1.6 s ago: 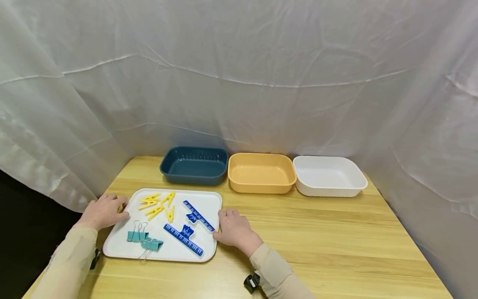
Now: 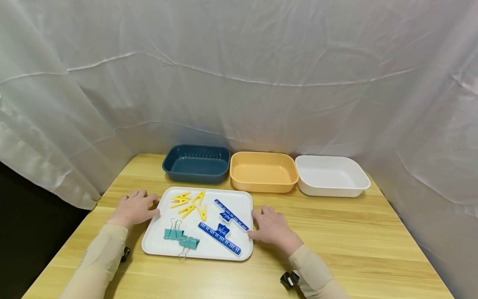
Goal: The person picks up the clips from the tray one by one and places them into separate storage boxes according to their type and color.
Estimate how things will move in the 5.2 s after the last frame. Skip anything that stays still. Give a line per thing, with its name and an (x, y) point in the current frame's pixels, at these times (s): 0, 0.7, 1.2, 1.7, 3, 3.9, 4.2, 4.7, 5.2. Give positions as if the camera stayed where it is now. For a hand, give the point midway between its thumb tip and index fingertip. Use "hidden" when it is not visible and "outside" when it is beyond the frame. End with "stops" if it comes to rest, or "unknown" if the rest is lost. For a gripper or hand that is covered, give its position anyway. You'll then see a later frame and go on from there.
white rectangular tray: (199, 223) (221, 226) (232, 227) (241, 229) (262, 231) stops
teal binder clip: (189, 243) (210, 246) (222, 248) (230, 249) (251, 252) stops
teal binder clip: (174, 234) (194, 237) (205, 239) (214, 240) (234, 243) stops
left hand: (160, 207) (179, 209) (189, 210) (196, 210) (213, 214) (215, 211) (213, 202) (194, 178) (182, 166)
right hand: (251, 224) (272, 231) (284, 233) (291, 234) (310, 237) (314, 239) (315, 237) (313, 233) (304, 235)

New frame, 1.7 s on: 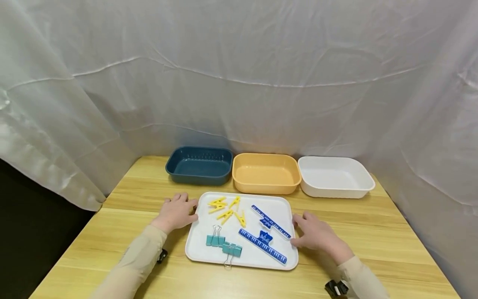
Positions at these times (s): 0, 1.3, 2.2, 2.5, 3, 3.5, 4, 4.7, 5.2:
white rectangular tray: (243, 230) (264, 233) stops
teal binder clip: (232, 250) (253, 254) stops
teal binder clip: (216, 241) (236, 244) stops
left hand: (199, 212) (216, 215) (217, 213) (215, 203) (196, 180) (184, 167) (183, 163) unknown
right hand: (294, 236) (313, 239) (317, 240) (318, 238) (315, 235) (307, 237) (291, 232) (269, 225) (254, 230)

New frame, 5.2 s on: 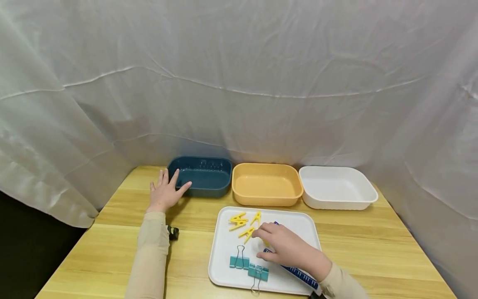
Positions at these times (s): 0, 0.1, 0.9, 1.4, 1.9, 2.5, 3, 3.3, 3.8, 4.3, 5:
teal binder clip: (258, 272) (258, 272) (260, 277) (260, 277) (261, 274) (263, 257) (266, 242) (267, 235) (267, 228) (263, 217) (254, 204)
right hand: (256, 246) (255, 251) (263, 271) (261, 277) (261, 274) (262, 256) (264, 243) (267, 236) (267, 228) (262, 218) (254, 204)

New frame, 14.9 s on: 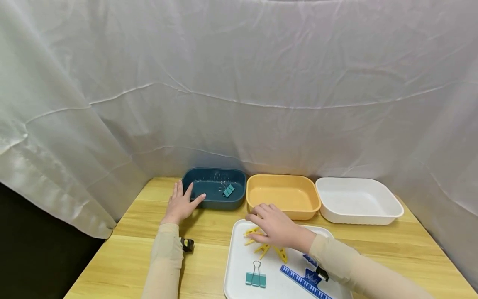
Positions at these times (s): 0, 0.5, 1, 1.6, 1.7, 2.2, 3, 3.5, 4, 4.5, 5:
teal binder clip: (256, 280) (256, 280) (256, 280) (256, 280) (256, 280) (256, 280) (253, 279) (251, 273) (249, 262) (250, 250) (250, 239)
right hand: (248, 228) (257, 242) (259, 257) (256, 272) (256, 273) (256, 276) (255, 276) (252, 272) (252, 263) (251, 251) (252, 240)

